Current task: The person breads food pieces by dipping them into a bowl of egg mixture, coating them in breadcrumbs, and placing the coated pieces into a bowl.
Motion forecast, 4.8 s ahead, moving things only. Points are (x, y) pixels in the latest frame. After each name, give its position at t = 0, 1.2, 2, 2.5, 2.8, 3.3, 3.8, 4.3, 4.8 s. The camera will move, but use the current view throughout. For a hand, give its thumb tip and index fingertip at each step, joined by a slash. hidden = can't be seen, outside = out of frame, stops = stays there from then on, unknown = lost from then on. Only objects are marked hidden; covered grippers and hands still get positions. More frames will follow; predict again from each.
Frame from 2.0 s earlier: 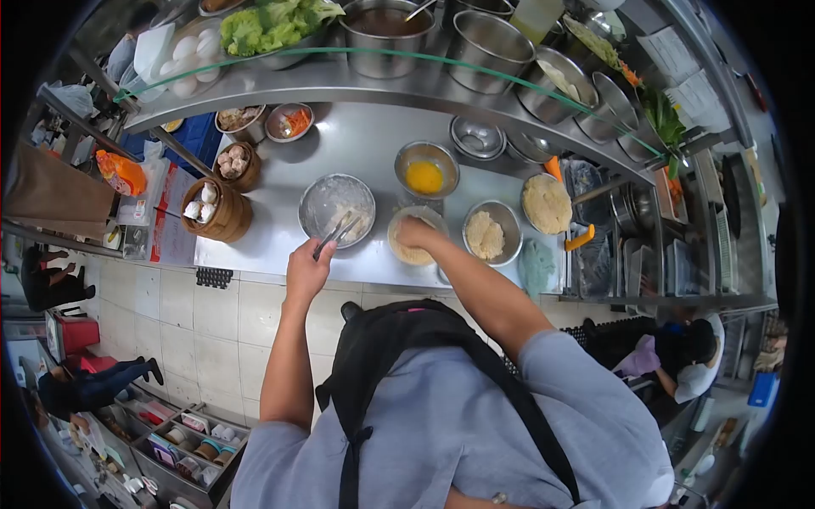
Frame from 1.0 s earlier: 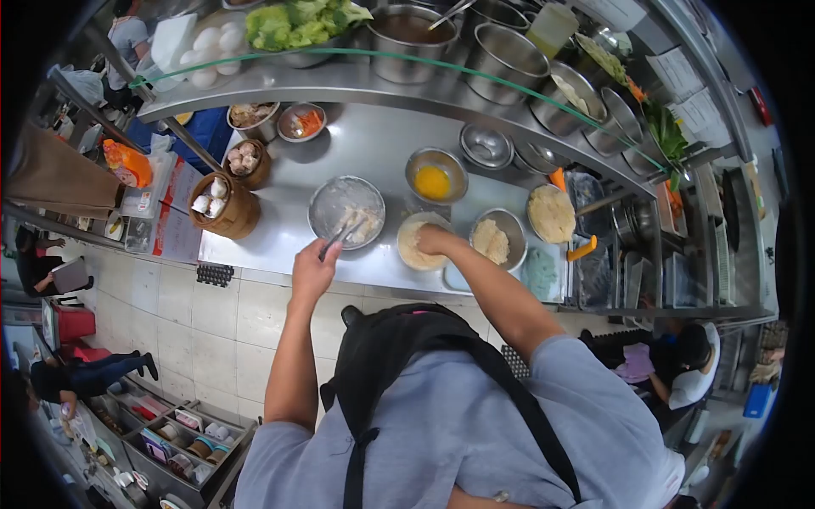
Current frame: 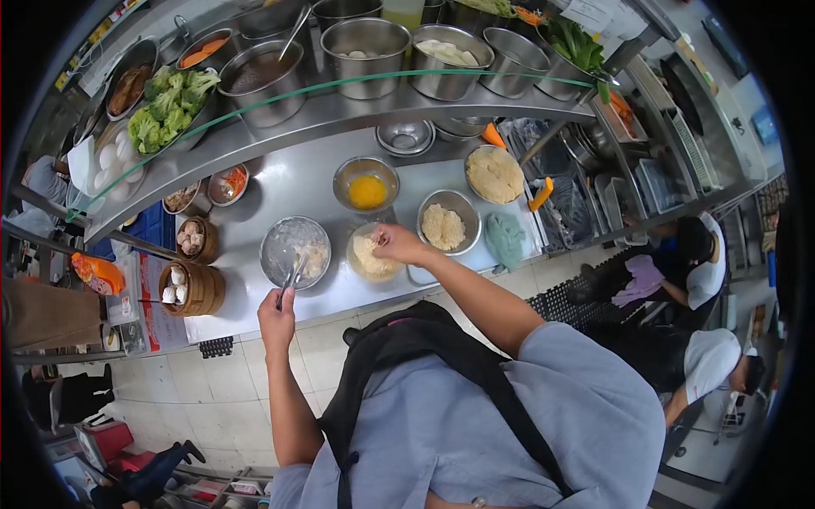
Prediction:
metal tongs: (293, 275) (284, 279) (273, 255) (349, 182) (368, 188) (353, 183) (360, 186) (350, 173) (349, 192)
pale food piece: hidden hidden hidden (363, 178) (382, 188) (369, 185) (369, 190) (371, 164) (366, 177)
left hand: (290, 289)/(287, 302) (282, 284)/(267, 289) (268, 258)/(258, 266) (345, 194)/(334, 197) (361, 184)/(347, 185) (352, 181)/(330, 177) (357, 184)/(344, 183) (347, 177)/(334, 185) (347, 195)/(337, 206)
right hand: (373, 255)/(374, 243) (386, 259)/(384, 251) (403, 258)/(401, 251) (412, 255)/(408, 248) (424, 261)/(419, 251) (434, 257)/(429, 249) (427, 256)/(420, 248) (374, 261)/(358, 248) (393, 244)/(379, 228)

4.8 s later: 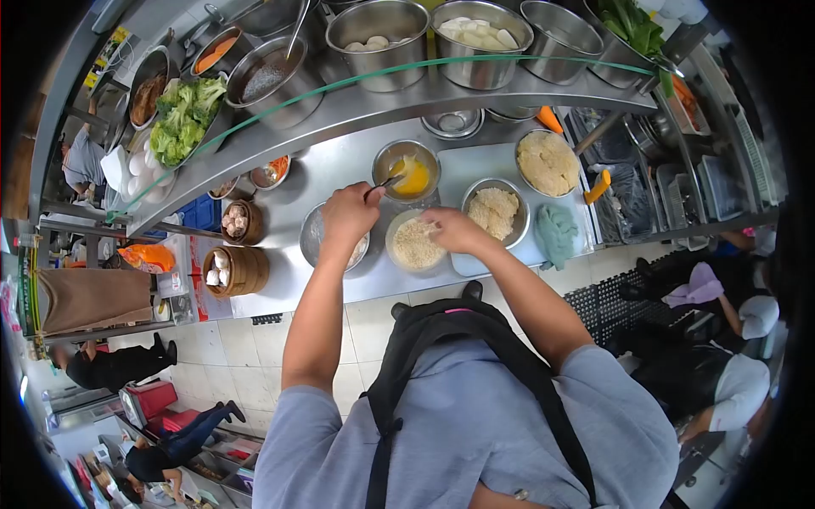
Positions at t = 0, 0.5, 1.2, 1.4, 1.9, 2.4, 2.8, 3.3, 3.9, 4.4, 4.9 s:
metal tongs: (383, 186) (392, 248) (325, 271) (322, 272) (317, 269) (316, 268) (319, 267) stops
pale food piece: (402, 169) (416, 245) hidden hidden hidden hidden hidden hidden hidden hidden hidden
left hand: (381, 190)/(371, 200) (388, 257)/(374, 263) (324, 281)/(319, 293) (320, 280)/(316, 292) (315, 277)/(311, 287) (313, 278)/(311, 289) (316, 277)/(313, 287) (313, 277)/(311, 288) (317, 277)/(315, 285) stops
right hand: (433, 237)/(419, 219) (432, 226)/(426, 218) (414, 241)/(405, 221) (410, 238)/(409, 227) (408, 246)/(396, 239) (415, 230)/(403, 221) (408, 236)/(402, 231) (411, 241)/(398, 221) (407, 237)/(407, 235) (413, 240)/(402, 225) (416, 242)/(418, 235)

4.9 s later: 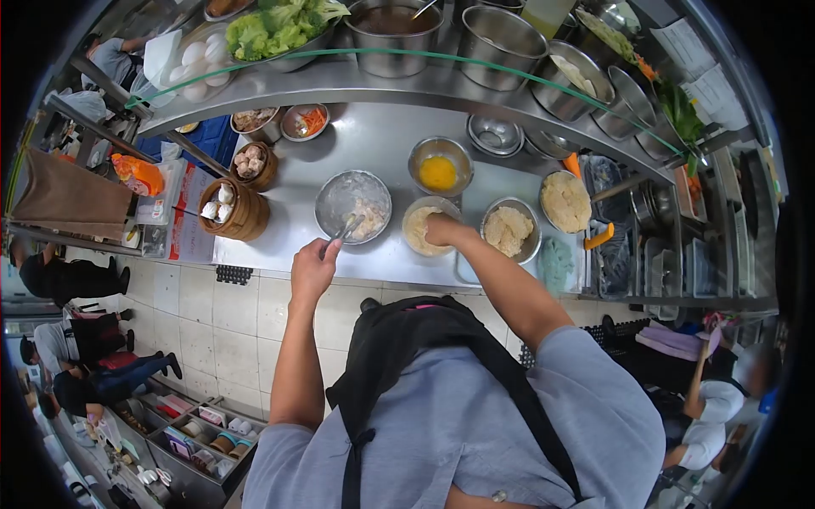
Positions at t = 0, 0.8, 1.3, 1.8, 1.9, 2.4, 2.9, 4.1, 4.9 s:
metal tongs: (344, 230) (341, 235) (344, 232) (343, 238) (344, 237) (344, 234) (338, 238) (344, 238) (337, 213)
pale food piece: hidden hidden hidden hidden hidden hidden hidden (421, 230) (519, 230)
left hand: (338, 241)/(330, 250) (337, 246)/(328, 257) (340, 242)/(330, 251) (339, 247)/(329, 259) (338, 247)/(329, 259) (341, 244)/(330, 257) (334, 248)/(325, 259) (339, 248)/(331, 258) (334, 223)/(324, 231)
right hand: (430, 236)/(432, 231) (440, 222)/(434, 207) (427, 229)/(428, 222) (431, 232)/(430, 215) (433, 229)/(430, 215) (428, 238)/(428, 232) (435, 224)/(435, 218) (429, 237)/(433, 226) (531, 233)/(532, 223)

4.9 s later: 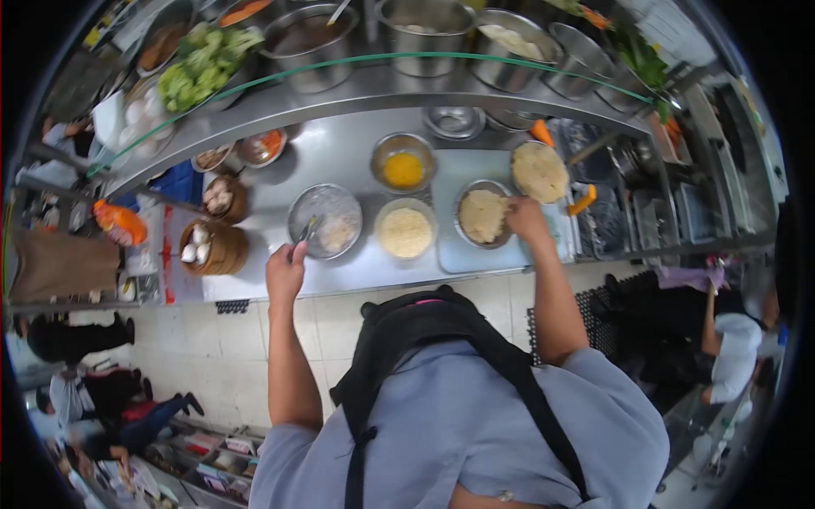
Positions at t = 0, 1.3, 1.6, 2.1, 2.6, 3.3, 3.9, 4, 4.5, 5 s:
metal tongs: (306, 233) (311, 234) (314, 230) (316, 224) (309, 221) (384, 160) (397, 163) (399, 162) (398, 173) (391, 164)
pale food piece: hidden hidden hidden hidden (320, 210) (396, 153) (407, 168) (409, 166) (408, 176) (402, 167)
left hand: (304, 244)/(297, 253) (306, 234)/(294, 238) (303, 229)/(296, 243) (308, 225)/(307, 241) (297, 227)/(298, 241) (374, 160)/(365, 171) (397, 164)/(381, 162) (396, 164)/(382, 161) (388, 179)/(386, 174) (387, 165)/(377, 161)
right hand: (507, 212)/(507, 201) (376, 209)/(376, 215) (356, 201)/(360, 196) (358, 207)/(358, 203) (359, 208)/(359, 202) (408, 221)/(410, 217) (430, 231)/(428, 225) (429, 231)/(427, 225) (435, 234)/(433, 227) (420, 231)/(418, 220)

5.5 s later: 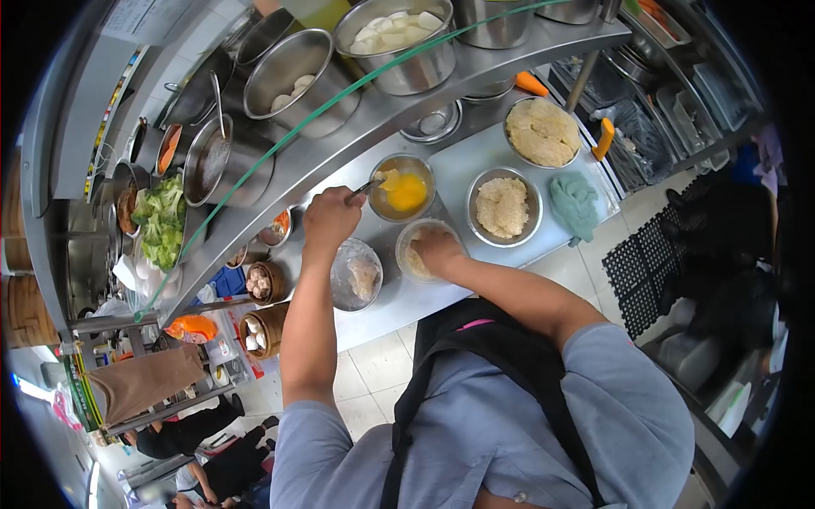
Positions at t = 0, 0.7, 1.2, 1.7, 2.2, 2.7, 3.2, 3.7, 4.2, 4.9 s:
metal tongs: (365, 188) (363, 202) (371, 209) (377, 241) (401, 263) (362, 292) (347, 296) stops
pale food piece: (388, 179) (383, 183) (389, 191) (400, 220) (427, 262) hidden hidden hidden hidden hidden
left hand: (361, 199)/(353, 206) (362, 216)/(357, 220) (370, 223)/(365, 227) (374, 253)/(370, 254) (400, 281)/(387, 283) (366, 306)/(360, 308) (352, 307)/(349, 311) stops
right hand: (420, 252)/(416, 246) (439, 258)/(425, 237) (442, 247)/(436, 235) (452, 223)/(444, 216) (437, 243)/(424, 232) (426, 248)/(418, 242) (426, 258)/(423, 247) (429, 263)/(423, 252) (425, 242)/(421, 234) (430, 256)/(419, 242)

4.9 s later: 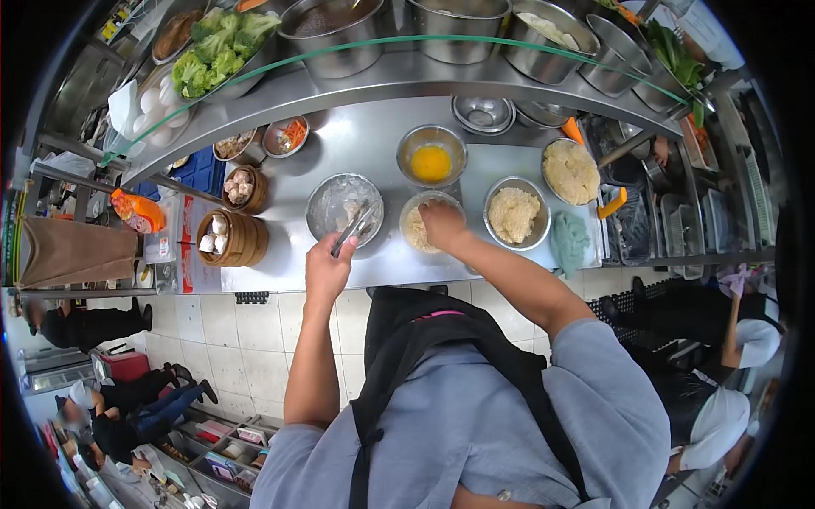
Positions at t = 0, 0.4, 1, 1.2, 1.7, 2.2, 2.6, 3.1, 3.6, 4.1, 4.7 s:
right hand: (432, 229)/(426, 211) (432, 220)/(428, 215) (427, 226)/(425, 210) (436, 213)/(434, 209) (420, 230)/(421, 228) (423, 230)/(425, 209) (421, 230)/(423, 223) (419, 232)/(417, 211) (434, 215)/(430, 204) (428, 241)/(422, 227) (436, 233)/(435, 230)

